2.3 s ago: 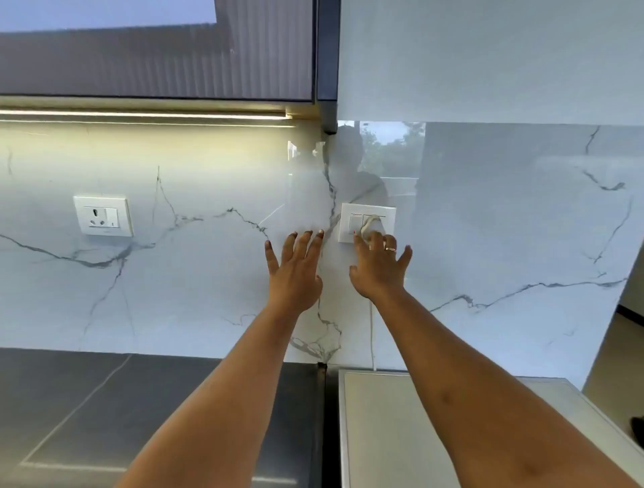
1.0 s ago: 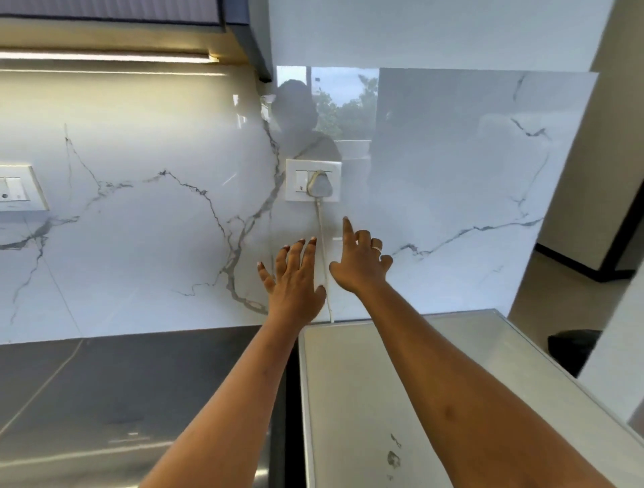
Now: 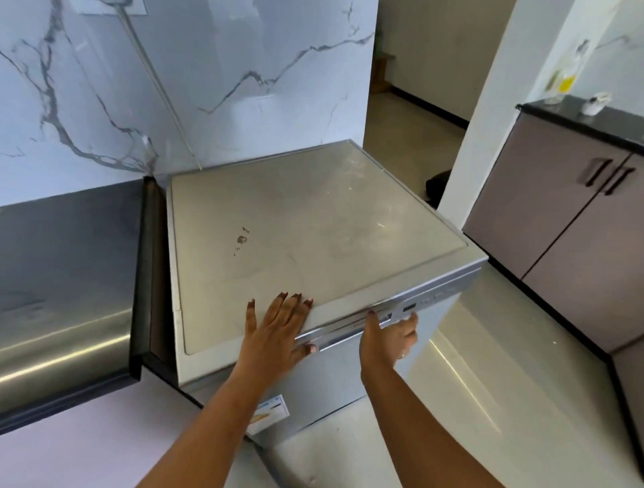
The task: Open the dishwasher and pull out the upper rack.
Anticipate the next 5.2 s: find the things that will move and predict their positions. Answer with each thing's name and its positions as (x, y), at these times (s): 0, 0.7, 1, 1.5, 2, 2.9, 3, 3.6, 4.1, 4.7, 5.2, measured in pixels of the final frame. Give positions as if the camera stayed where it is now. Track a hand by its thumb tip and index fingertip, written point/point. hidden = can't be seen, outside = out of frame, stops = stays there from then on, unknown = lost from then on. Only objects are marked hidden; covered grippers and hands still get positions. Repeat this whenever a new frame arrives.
silver dishwasher door: (347, 372) (347, 372) (327, 390) (329, 388) (350, 413) outside outside outside outside outside outside
left hand: (315, 345)/(300, 312) (304, 343)/(306, 303) (298, 344)/(306, 307) (304, 341)/(309, 303) (339, 422)/(327, 364) outside outside outside outside outside (293, 413)/(279, 381)
right hand: (373, 314)/(413, 313) (350, 319)/(338, 316) (347, 319)/(337, 317) (347, 318)/(339, 318) (374, 384)/(384, 385) outside outside outside outside outside (323, 435)/(333, 404)

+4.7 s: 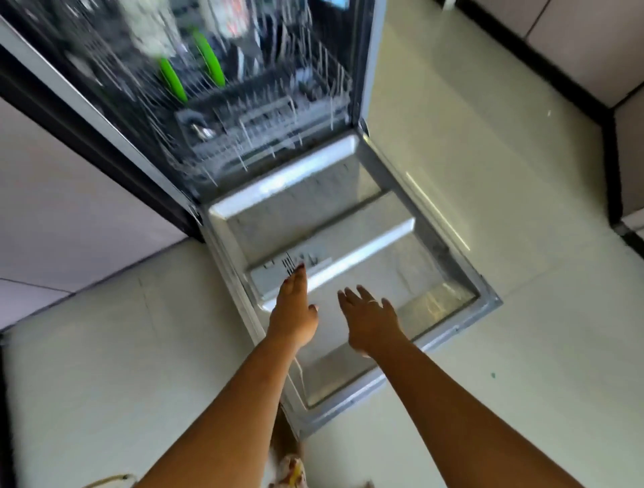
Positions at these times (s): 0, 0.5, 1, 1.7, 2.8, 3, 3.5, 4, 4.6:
upper wire dish rack: (191, 20) (191, 20) outside outside (231, 4) (235, 7) outside (240, 24) (259, 53)
left hand: (316, 301)/(300, 259) (144, 60)/(105, 6) (150, 55)/(140, 23) (180, 90)/(193, 101) (246, 136)/(249, 164) (256, 135)/(254, 162) (261, 122)/(247, 175) (280, 163)/(268, 217) (306, 208)/(287, 259)
right hand: (355, 326)/(340, 285) (194, 82)/(220, 64) (198, 10)/(227, 25) (226, 65)/(228, 66) (285, 111)/(280, 118) (298, 98)/(290, 101) (300, 118)/(287, 106) (323, 159)/(311, 144) (346, 191)/(333, 177)

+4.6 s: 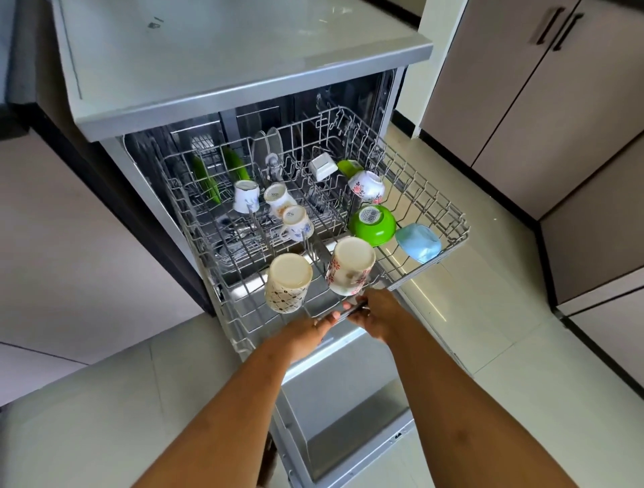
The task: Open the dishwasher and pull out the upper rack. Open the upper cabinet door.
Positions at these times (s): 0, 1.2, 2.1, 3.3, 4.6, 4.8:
left hand: (338, 312)/(319, 344) (110, 142)/(68, 24) unknown
right hand: (361, 300)/(355, 293) (194, 133)/(205, 7) unknown

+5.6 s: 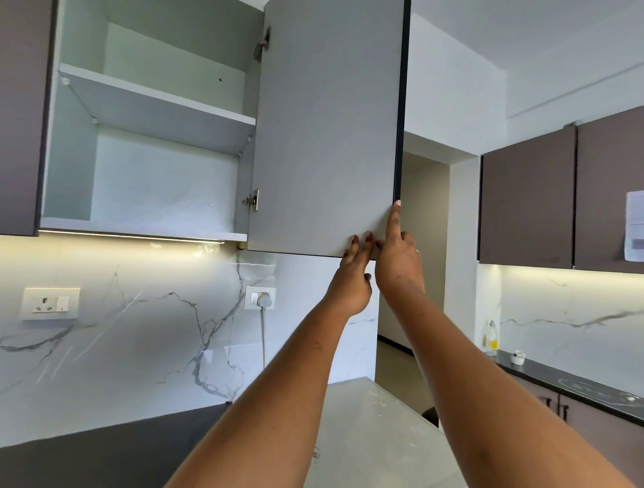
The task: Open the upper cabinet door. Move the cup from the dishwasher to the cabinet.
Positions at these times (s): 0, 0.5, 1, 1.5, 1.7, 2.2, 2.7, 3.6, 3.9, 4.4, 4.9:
brown cabinet door with paper drawing: (327, 116) (316, 146) stops
cream mug with black lattice pattern: hidden outside outside outside outside outside outside (70, 214) (52, 177) (79, 186) (106, 203)
white mug with red flowers: hidden outside outside outside outside outside outside (156, 229) (136, 192) (148, 195) (159, 208)
left hand: (365, 272)/(368, 231) (373, 368)/(360, 326) outside outside outside outside outside (82, 204)/(32, 189) (75, 165)/(30, 140) (106, 172)/(91, 159) (127, 188)/(109, 182)
right hand: (379, 250)/(400, 200) (409, 335)/(414, 293) outside outside outside outside outside (163, 218)/(189, 218) (138, 175)/(167, 176) (137, 174)/(168, 173) (146, 190)/(169, 190)

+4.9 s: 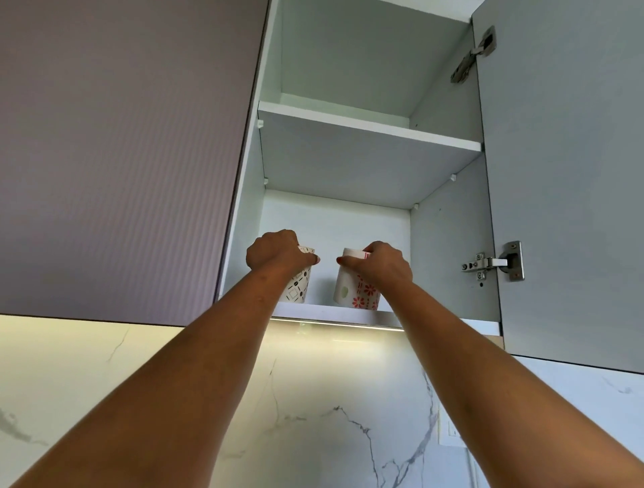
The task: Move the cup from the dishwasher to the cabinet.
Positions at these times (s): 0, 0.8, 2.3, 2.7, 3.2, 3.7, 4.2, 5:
cream mug with black lattice pattern: (296, 276) (291, 278) (276, 282) stops
white mug with red flowers: (357, 281) (346, 284) (321, 287) stops
left hand: (318, 253)/(293, 246) (281, 287)/(283, 261) (267, 265)/(278, 257) (265, 272)/(276, 262) (274, 257)/(294, 244) (325, 294)/(340, 274) outside unknown
right hand: (340, 255)/(364, 255) (334, 287)/(342, 266) (326, 280)/(322, 265) (326, 286)/(319, 263) (333, 288)/(321, 257) (335, 291)/(330, 285) outside unknown

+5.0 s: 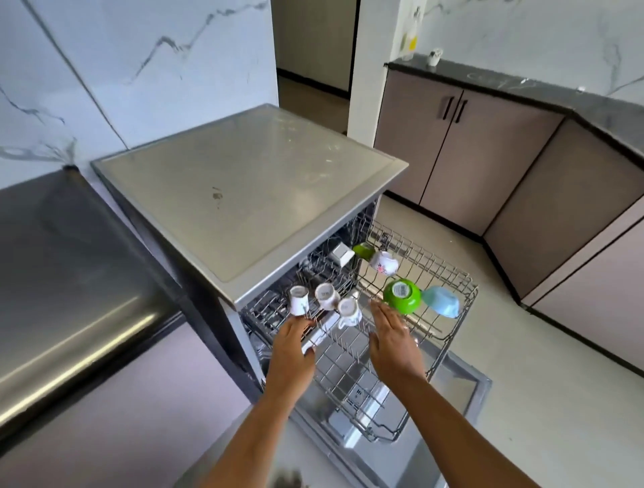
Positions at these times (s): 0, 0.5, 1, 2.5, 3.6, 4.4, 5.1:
small white cup with blue flowers: (299, 300) (299, 300) (301, 301) (296, 349) hidden hidden hidden
small white cup with blue flowers: (348, 311) (348, 311) (343, 307) (337, 342) hidden hidden hidden
left hand: (311, 347)/(315, 319) (293, 310)/(295, 287) (303, 309)/(303, 291) (310, 363)/(287, 337) unknown
right hand: (372, 327)/(373, 295) (350, 319)/(347, 286) (348, 313)/(338, 294) (349, 322)/(336, 337) unknown

